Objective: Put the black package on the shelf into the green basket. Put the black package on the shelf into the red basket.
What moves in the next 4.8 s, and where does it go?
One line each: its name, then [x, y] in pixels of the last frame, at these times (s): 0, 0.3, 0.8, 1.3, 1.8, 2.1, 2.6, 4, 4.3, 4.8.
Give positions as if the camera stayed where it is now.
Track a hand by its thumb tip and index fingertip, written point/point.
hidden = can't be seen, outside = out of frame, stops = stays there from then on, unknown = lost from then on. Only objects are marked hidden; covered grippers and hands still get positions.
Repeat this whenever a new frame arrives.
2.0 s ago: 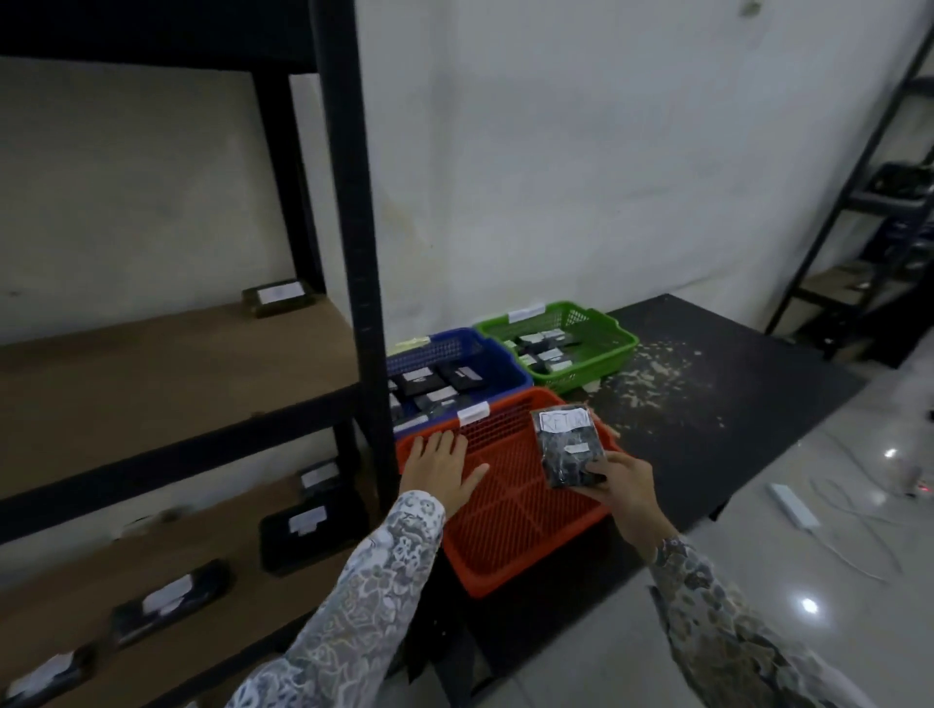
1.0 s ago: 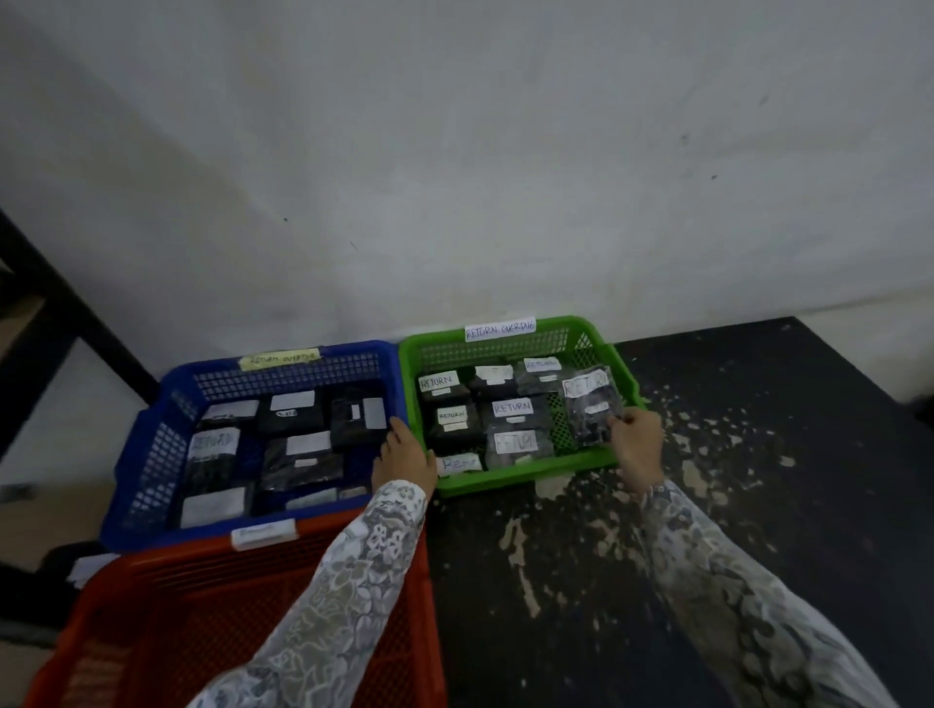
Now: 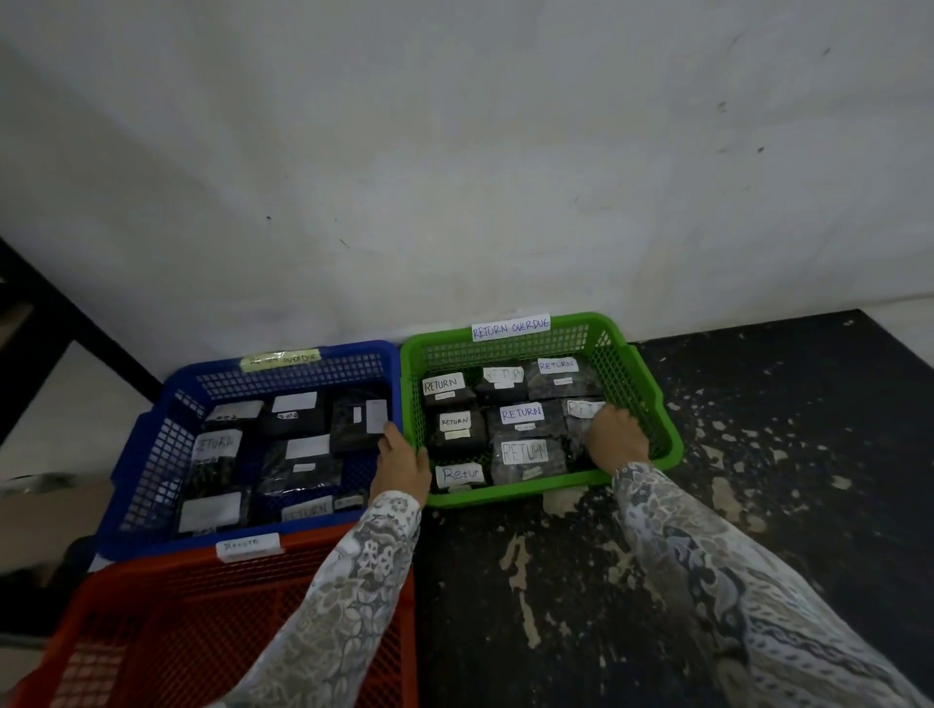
large flat black RETURN package: [96, 575] [96, 575] [96, 575] [96, 575] [96, 575] [96, 575] [130, 572] outside [195, 703] [198, 647]
left hand: [421, 448]/[389, 422] [409, 476]/[375, 443] outside/[125, 664] outside outside outside [12, 679]/[30, 641] outside outside/[17, 703] outside/[44, 700]
right hand: [593, 427]/[612, 413] [533, 442]/[558, 419] [195, 692]/[258, 599] outside outside [59, 610]/[110, 568] [119, 603]/[169, 575] outside outside [170, 705]/[259, 640]

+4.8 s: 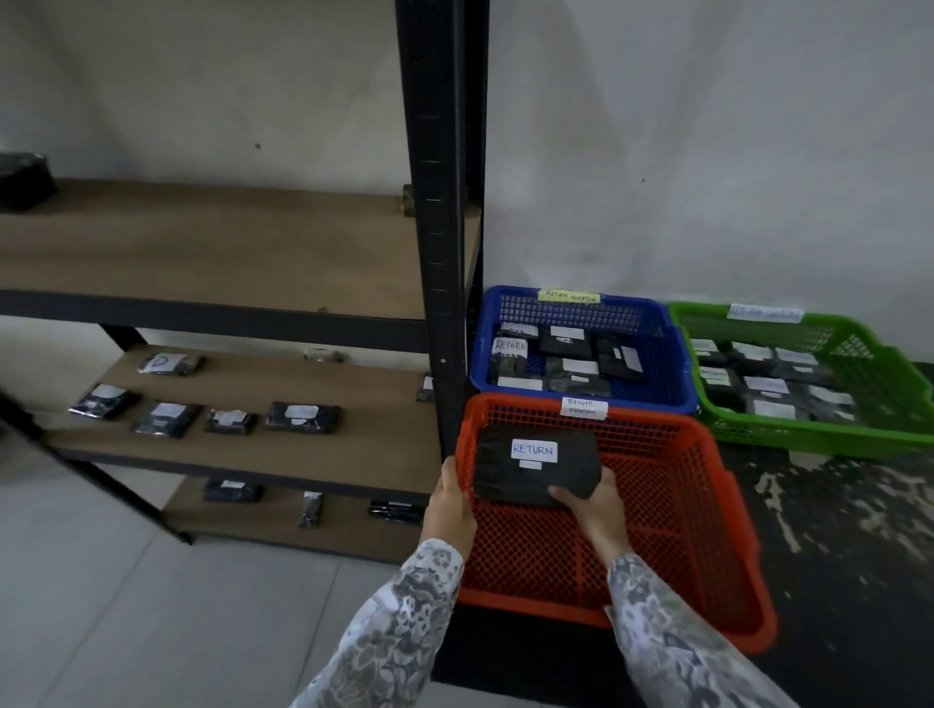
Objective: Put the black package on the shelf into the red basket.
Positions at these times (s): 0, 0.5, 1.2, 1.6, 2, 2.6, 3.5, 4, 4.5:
long glossy black RETURN package: [304, 418] [304, 418] [304, 418] [304, 418] [304, 418] [311, 419] [265, 506] [501, 559] [557, 550]
left hand: [466, 490]/[458, 458] [464, 486]/[461, 458] [204, 549]/[202, 504] [144, 542]/[139, 513] [243, 474]/[241, 457] [271, 477]/[267, 454] [162, 545]/[174, 520] [358, 557]/[362, 496] [447, 539]/[445, 503]
right hand: [541, 487]/[580, 474] [544, 479]/[604, 457] [307, 523]/[350, 482] [229, 518]/[267, 482] [291, 438]/[312, 416] [317, 435]/[333, 416] [309, 513]/[313, 506] [555, 570]/[563, 560] [597, 543]/[600, 545]

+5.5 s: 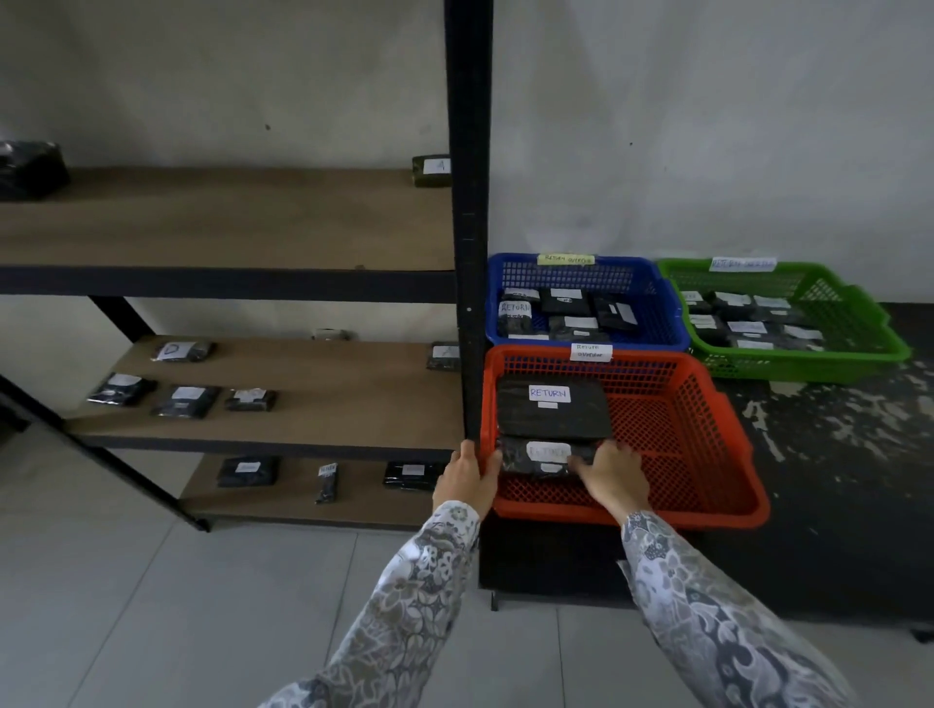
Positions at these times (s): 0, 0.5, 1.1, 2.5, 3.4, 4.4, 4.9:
small black package with red RETURN lettering: [251, 399] [251, 399] [251, 399] [278, 430] [401, 541] [558, 485] [538, 497]
left hand: [496, 450]/[478, 454] [287, 500]/[278, 467] [148, 483]/[139, 458] [210, 463]/[210, 438] [316, 519]/[334, 474] [493, 438]/[479, 426] [492, 437]/[481, 429]
right hand: [566, 457]/[597, 455] [376, 462]/[411, 429] [197, 451]/[225, 425] [271, 441]/[295, 426] [421, 552]/[431, 541] [572, 473]/[575, 471] [544, 494]/[561, 484]

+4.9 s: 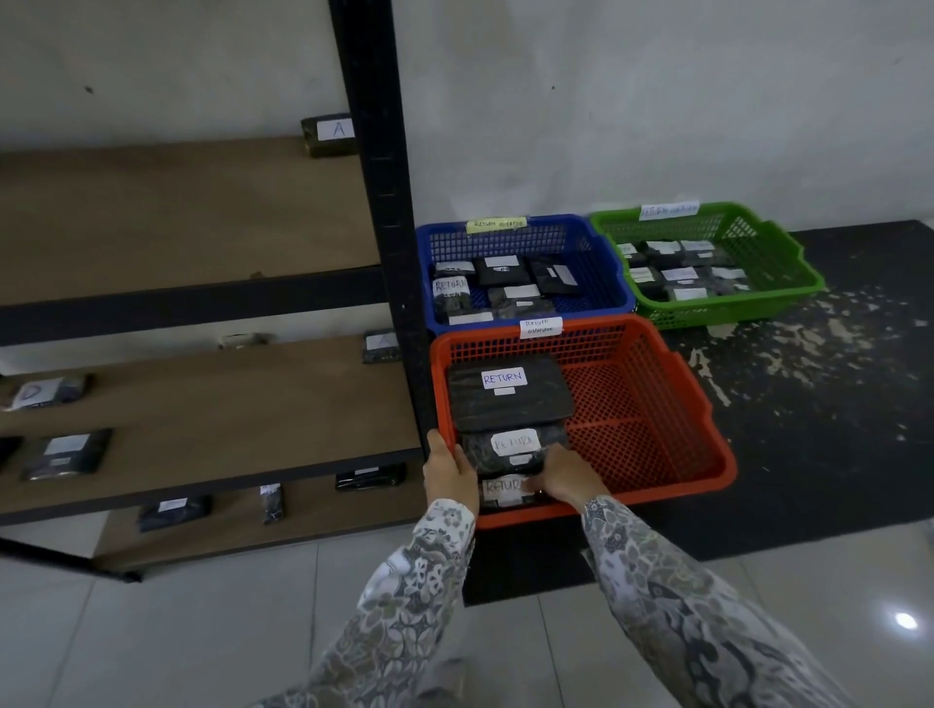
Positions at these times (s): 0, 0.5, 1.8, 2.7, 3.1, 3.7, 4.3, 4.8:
square black package with green sticker: [67, 454] [67, 454] [67, 454] [76, 453] [59, 473] outside outside [598, 573]
left hand: [453, 442]/[439, 433] [453, 452]/[433, 455] outside [40, 517]/[35, 492] [39, 564]/[29, 522] outside outside/[196, 678] [442, 546]/[423, 491]
right hand: [515, 488]/[529, 472] [518, 467]/[540, 453] outside [89, 466]/[110, 430] [83, 485]/[95, 468] [5, 604]/[11, 589] [387, 695]/[378, 706] [639, 541]/[637, 546]

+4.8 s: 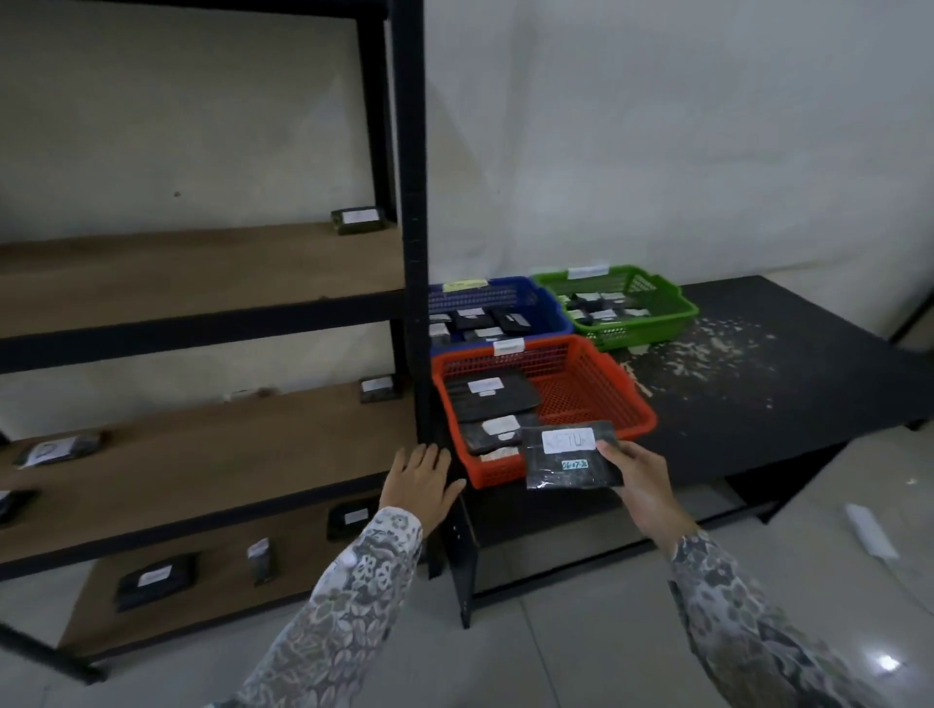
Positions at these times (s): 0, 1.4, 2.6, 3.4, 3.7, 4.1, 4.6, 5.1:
square black package with green sticker: [571, 455] [555, 387] stops
crinkled glossy black package: [12, 505] [12, 505] [12, 505] [12, 505] [12, 505] [12, 505] outside [35, 510]
left hand: [461, 475]/[441, 449] [446, 409]/[431, 390] [281, 525]/[242, 516] outside outside outside [2, 561]/outside outside
right hand: [595, 446]/[594, 448] [553, 399]/[562, 367] [380, 460]/[389, 426] [12, 560]/[38, 519] outside outside/[16, 488] [2, 525]/[22, 494] [51, 512]/[61, 499]

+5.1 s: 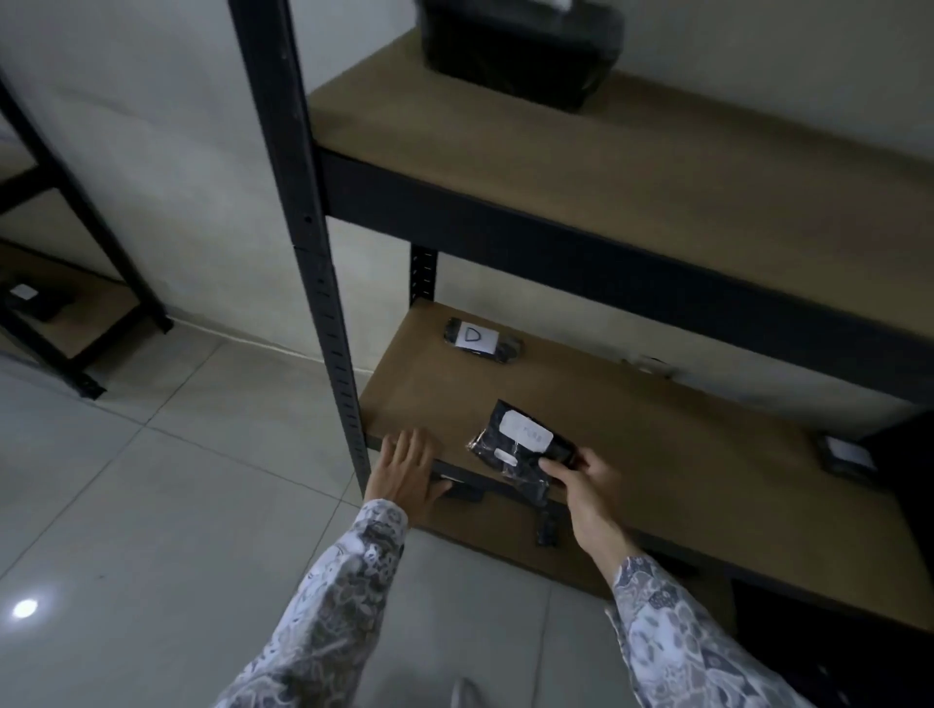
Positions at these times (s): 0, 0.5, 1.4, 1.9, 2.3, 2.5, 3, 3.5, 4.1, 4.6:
crinkled glossy black package: [521, 448] [797, 704] outside outside outside outside outside outside hidden hidden
left hand: [446, 484]/[416, 469] [555, 659]/[519, 617] outside outside outside outside outside outside outside/[637, 624] [548, 575]/[515, 577]
right hand: [539, 464]/[551, 453] outside/[840, 703] outside outside outside outside outside outside [751, 695]/[748, 636] [575, 575]/[584, 555]

